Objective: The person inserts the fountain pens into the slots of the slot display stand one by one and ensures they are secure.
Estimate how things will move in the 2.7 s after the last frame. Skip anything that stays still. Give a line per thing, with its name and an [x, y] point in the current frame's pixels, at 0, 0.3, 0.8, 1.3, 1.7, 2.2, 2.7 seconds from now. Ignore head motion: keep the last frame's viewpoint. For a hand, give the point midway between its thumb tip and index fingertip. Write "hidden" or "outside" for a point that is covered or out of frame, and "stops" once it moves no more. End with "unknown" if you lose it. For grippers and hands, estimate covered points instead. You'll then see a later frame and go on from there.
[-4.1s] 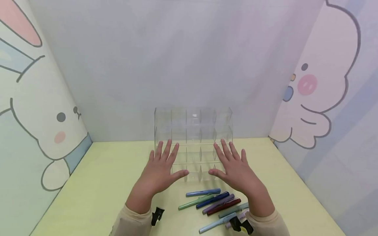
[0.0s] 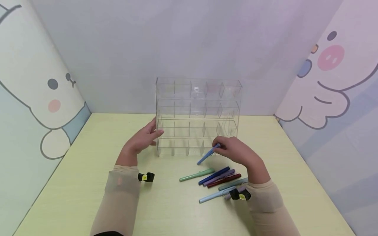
medium blue fountain pen: [209, 154] [214, 148] [220, 134] [229, 123] [232, 119] [230, 109] [223, 87]
right hand: [214, 151] [216, 142] [230, 125] [245, 118] [252, 116] [250, 105] [242, 81]

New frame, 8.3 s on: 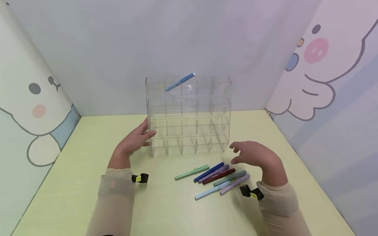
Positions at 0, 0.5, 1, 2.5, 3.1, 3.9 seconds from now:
purple fountain pen: [214, 174] [214, 174] [214, 175] [207, 171] [207, 171] [208, 166]
right hand: [231, 158] [230, 168] [230, 169] [224, 169] [223, 168] [222, 161]

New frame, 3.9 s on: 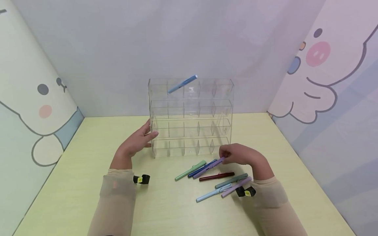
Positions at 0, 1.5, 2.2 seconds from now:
purple fountain pen: [209, 168] [214, 143] [220, 126]
right hand: [223, 163] [228, 136] [238, 123]

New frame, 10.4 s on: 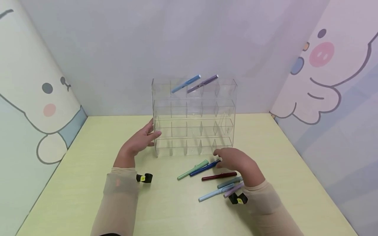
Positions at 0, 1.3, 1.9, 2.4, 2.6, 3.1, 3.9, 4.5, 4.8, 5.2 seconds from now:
dark blue fountain pen: [205, 168] [205, 167] [210, 157] [214, 151] [215, 148] [220, 140] [231, 122] [238, 116] [242, 114] [246, 110]
right hand: [216, 163] [218, 166] [214, 151] [218, 143] [221, 140] [230, 132] [248, 118] [258, 115] [263, 113] [267, 110]

